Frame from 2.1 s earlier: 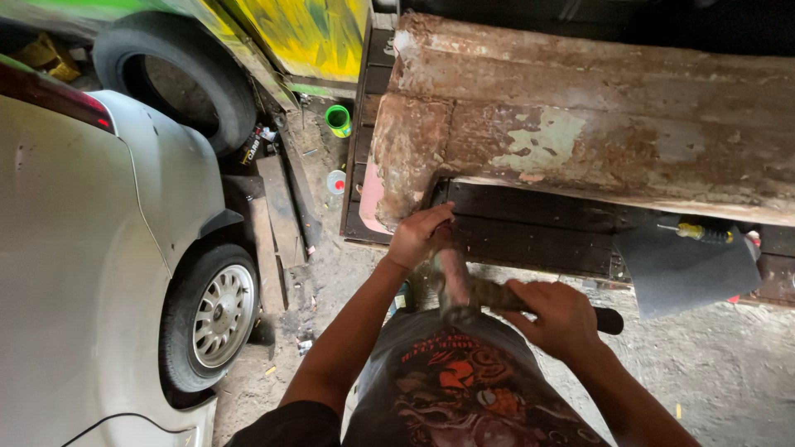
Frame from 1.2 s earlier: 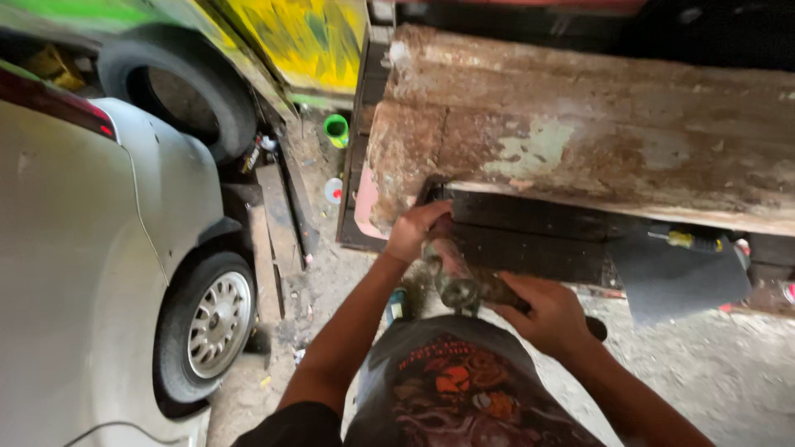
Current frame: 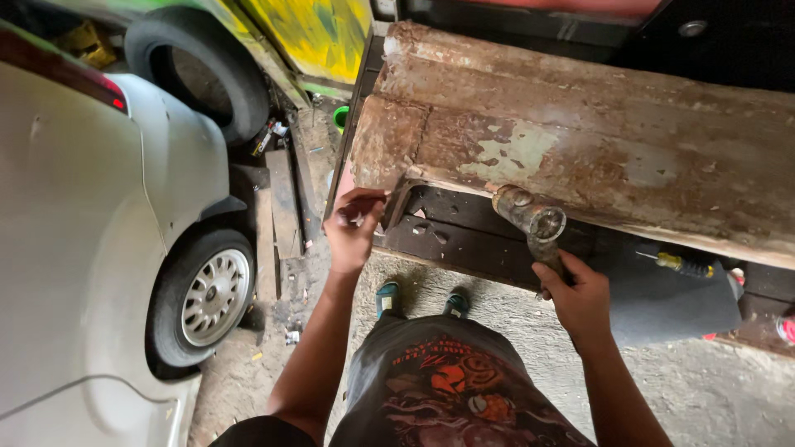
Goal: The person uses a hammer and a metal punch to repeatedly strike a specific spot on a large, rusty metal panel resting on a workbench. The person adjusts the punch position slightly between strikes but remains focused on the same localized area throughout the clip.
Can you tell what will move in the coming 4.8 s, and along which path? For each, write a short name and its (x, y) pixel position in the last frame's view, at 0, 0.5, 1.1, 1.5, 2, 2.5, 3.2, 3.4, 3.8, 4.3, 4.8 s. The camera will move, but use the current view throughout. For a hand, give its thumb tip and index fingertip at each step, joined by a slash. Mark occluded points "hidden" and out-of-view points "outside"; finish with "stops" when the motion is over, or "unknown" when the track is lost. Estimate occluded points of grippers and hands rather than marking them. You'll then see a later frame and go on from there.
metal-headed hammer with dark handle: (543, 247) (545, 247) (547, 238) (538, 233) (537, 225) (533, 201) (522, 190) (513, 177) (501, 170) (512, 157) (523, 153)
metal punch with reddish handle: (354, 216) (358, 195) (388, 177) (404, 157) (406, 155) (378, 153) (393, 173) (402, 177) (413, 170) (406, 172) (396, 156)
left hand: (379, 203)/(380, 195) (381, 187)/(371, 176) (406, 175)/(389, 170) (422, 161)/(416, 150) (386, 146)/(409, 167) (367, 160)/(393, 154) (399, 182)/(404, 168) (419, 180)/(410, 169) (429, 179)/(412, 160) (422, 169)/(407, 162) (407, 168)/(391, 149)
right hand: (537, 268)/(542, 252) (542, 269)/(542, 257) (541, 262)/(542, 253) (531, 258)/(532, 252) (529, 250)/(529, 248) (531, 224)/(529, 215) (526, 213)/(523, 203) (516, 202)/(516, 204) (506, 191)/(504, 172) (517, 182)/(515, 175) (530, 183)/(529, 185)

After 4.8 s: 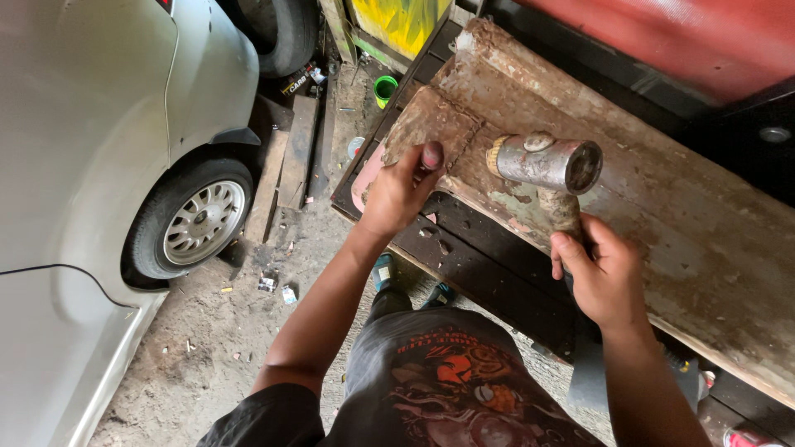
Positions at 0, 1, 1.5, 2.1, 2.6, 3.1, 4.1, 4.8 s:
metal-headed hammer with dark handle: (560, 204) (557, 199) (504, 169) (530, 174) (547, 204) (545, 219) (545, 215) (552, 223)
metal punch with reddish handle: (431, 158) (431, 164) (438, 164) (441, 176) (443, 185) (440, 197) (438, 193) (434, 181)
left hand: (438, 174)/(428, 149) (441, 175)/(431, 154) (451, 172)/(436, 157) (446, 185)/(438, 166) (449, 192)/(443, 173) (444, 199)/(440, 181) (440, 195)/(438, 179) (440, 189)/(437, 174)
right hand: (556, 236)/(554, 236) (554, 226)/(550, 219) (511, 197)/(539, 194) (536, 207)/(533, 199) (548, 234)/(543, 225) (546, 247)/(542, 230) (547, 245)/(542, 233) (550, 251)/(549, 228)

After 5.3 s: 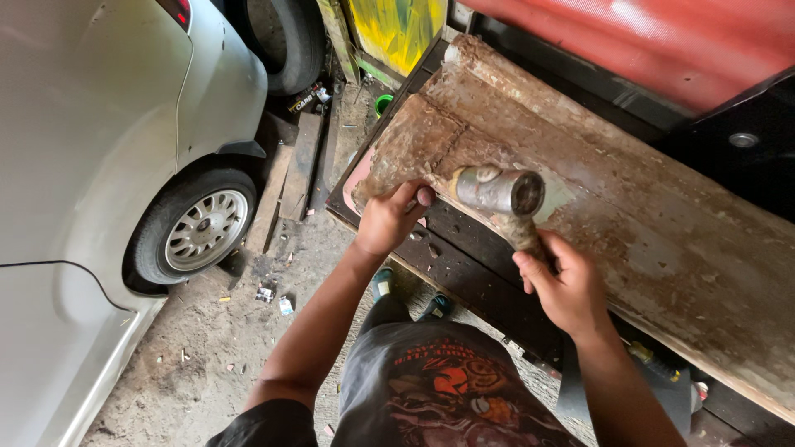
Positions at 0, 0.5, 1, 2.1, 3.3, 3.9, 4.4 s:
metal-headed hammer with dark handle: (519, 230) (515, 253) (524, 218) (531, 222) (540, 241) stops
metal punch with reddish handle: (424, 196) (430, 189) (442, 177) (418, 192) (432, 220) (448, 186) (446, 172)
left hand: (428, 201)/(423, 184) (435, 194)/(429, 177) (443, 189)/(440, 168) (421, 195)/(418, 181) (438, 214)/(438, 207) (444, 186)/(449, 172) (446, 176)/(441, 164)
right hand: (516, 256)/(517, 238) (502, 283)/(505, 267) (510, 237)/(518, 215) (521, 242)/(527, 224) (528, 257)/(533, 244) (531, 255)/(539, 240) (532, 257)/(536, 247)

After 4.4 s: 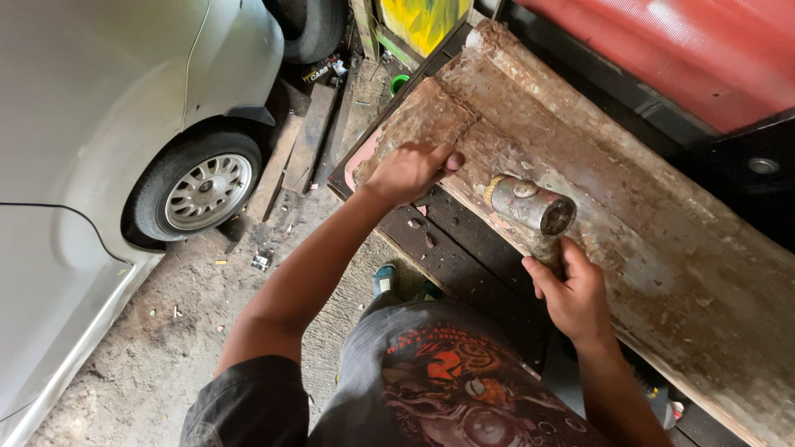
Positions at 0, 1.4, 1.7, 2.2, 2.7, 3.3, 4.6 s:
metal-headed hammer with dark handle: (544, 245) (532, 245) (530, 245) (526, 240) (495, 231) (466, 193) (496, 220)
metal punch with reddish handle: (453, 163) (402, 177) (409, 181) (369, 199) (383, 173) (410, 187) (395, 244)
left hand: (453, 166)/(449, 154) (416, 183)/(405, 169) (415, 186)/(408, 168) (384, 204)/(373, 192) (394, 186)/(380, 166) (417, 195)/(407, 179) (393, 238)/(398, 218)
right hand: (527, 260)/(534, 250) (519, 264)/(522, 245) (518, 263)/(521, 247) (514, 262)/(516, 245) (484, 252)/(486, 232) (469, 219)/(466, 185) (497, 249)/(490, 209)

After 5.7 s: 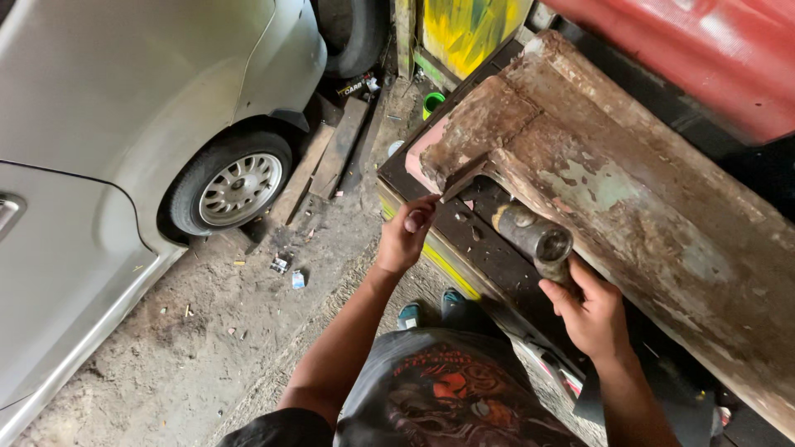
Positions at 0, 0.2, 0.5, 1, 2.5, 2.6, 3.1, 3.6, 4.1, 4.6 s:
metal-headed hammer with dark handle: (554, 267) (560, 267) (539, 268) (474, 282) (478, 295) (479, 295) (465, 278) (479, 292) (474, 298) (474, 298)
metal punch with reddish handle: (417, 219) (426, 218) (440, 219) (439, 224) (426, 234) (428, 232) (432, 228) (424, 235) stops
left hand: (432, 218)/(426, 208) (436, 218)/(434, 207) (445, 215)/(448, 199) (444, 225)/(449, 206) (429, 233)/(435, 217) (431, 231)/(435, 216) (434, 235)/(436, 218) (429, 231)/(429, 224) (438, 231)/(440, 219) (431, 228)/(438, 216)
right hand: (544, 284)/(554, 247) (550, 285)/(562, 246) (526, 283)/(536, 249) (482, 305)/(482, 263) (483, 321)/(485, 272) (482, 319)/(484, 270) (474, 301)/(473, 262) (484, 314)/(486, 270) (483, 323)/(484, 278) (483, 324)/(484, 280)

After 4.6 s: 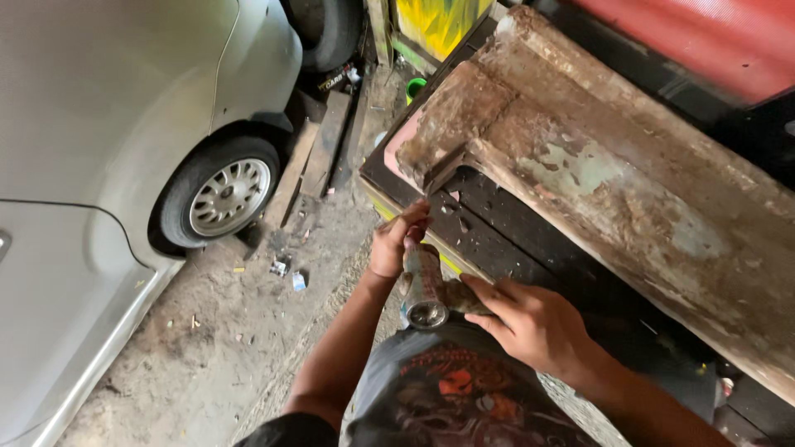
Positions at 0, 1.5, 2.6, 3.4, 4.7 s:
metal-headed hammer with dark handle: (461, 296) (532, 185) (524, 187) (548, 186) (559, 202)
metal punch with reddish handle: (416, 231) (419, 186) (439, 188) (433, 185) (418, 175)
left hand: (417, 224)/(422, 211) (436, 185)/(429, 171) (441, 182)/(442, 165) (442, 185)/(440, 172) (445, 167)/(431, 177)
right hand: (472, 320)/(469, 276) (535, 210)/(532, 171) (522, 205)/(527, 164) (551, 211)/(546, 170) (566, 229)/(558, 188)

